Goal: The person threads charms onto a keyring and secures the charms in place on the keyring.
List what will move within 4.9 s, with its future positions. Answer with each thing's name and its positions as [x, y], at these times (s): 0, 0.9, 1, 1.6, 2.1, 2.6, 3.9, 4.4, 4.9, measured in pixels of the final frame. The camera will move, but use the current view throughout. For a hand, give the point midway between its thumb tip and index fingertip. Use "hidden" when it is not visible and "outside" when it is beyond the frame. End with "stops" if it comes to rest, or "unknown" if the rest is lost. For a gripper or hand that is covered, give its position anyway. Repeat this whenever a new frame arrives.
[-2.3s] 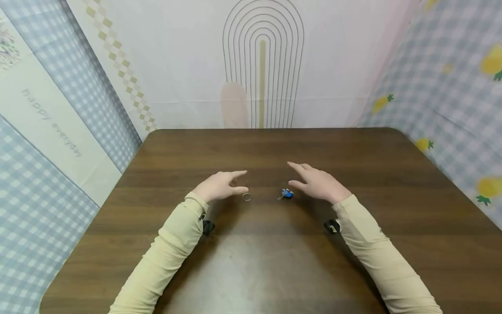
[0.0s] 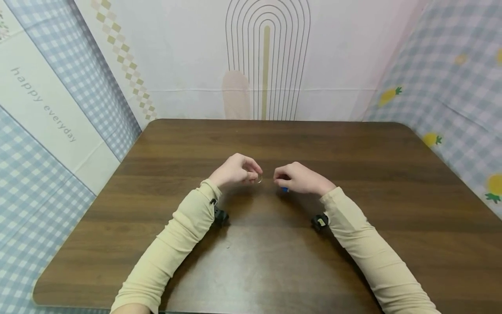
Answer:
metal split keyring: [258, 179] [265, 175] [264, 175] [264, 179] [263, 181] [268, 172] [269, 167] stops
small blue figure charm: [285, 189] [279, 178] [280, 179] [279, 183] [278, 186] [280, 180] stops
left hand: [260, 175] [268, 171] [267, 171] [267, 172] [268, 173] [272, 164] [271, 166] [270, 164] [266, 164]
right hand: [277, 183] [271, 172] [271, 173] [270, 177] [269, 178] [272, 172] [273, 168] stops

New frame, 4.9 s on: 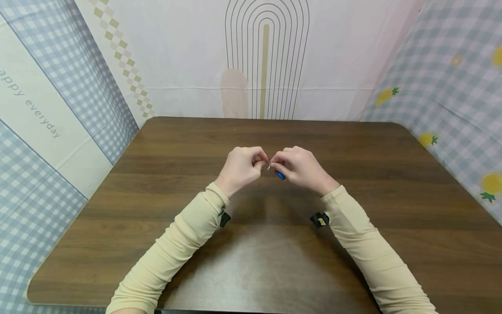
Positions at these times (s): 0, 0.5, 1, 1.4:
left hand: [265, 162] [264, 167] [269, 161] [274, 156]

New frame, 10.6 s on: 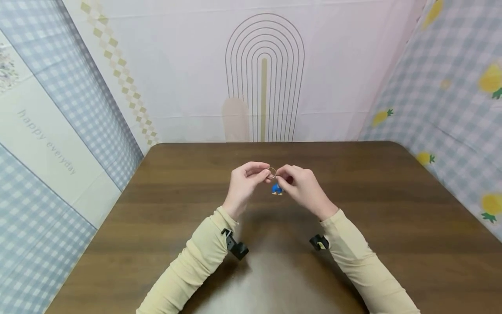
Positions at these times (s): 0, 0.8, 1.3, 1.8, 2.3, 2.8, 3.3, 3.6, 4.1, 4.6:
metal split keyring: [271, 173] [268, 171] [266, 175] [267, 168] [265, 177] [267, 170] [267, 172] [268, 168] [268, 177] [264, 181]

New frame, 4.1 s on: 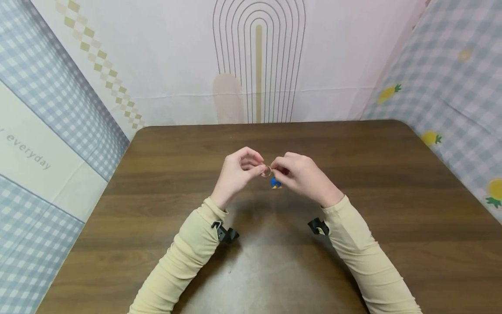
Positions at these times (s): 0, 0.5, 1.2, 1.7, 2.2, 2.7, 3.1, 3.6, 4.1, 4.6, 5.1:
metal split keyring: [266, 171] [262, 176] [265, 167] [265, 174] [264, 184] [259, 201] [254, 207] [252, 210] [257, 213] stops
small blue figure charm: [275, 182] [273, 187] [273, 180] [273, 184] [273, 193] [275, 196] [272, 205] stops
left hand: [265, 164] [264, 167] [267, 163] [269, 169] [268, 178] [263, 196] [256, 202] [255, 206] [246, 167] [247, 168] unknown
right hand: [274, 173] [271, 177] [273, 168] [272, 173] [272, 183] [273, 197] [272, 203] [271, 202] [287, 169] stops

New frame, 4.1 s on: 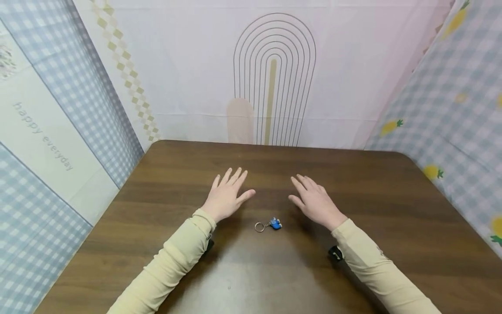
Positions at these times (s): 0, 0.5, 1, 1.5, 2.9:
metal split keyring: [260, 227] [260, 227] [260, 227] [260, 227] [269, 216]
right hand: [292, 187] [294, 184] [292, 185] [278, 194] [276, 210]

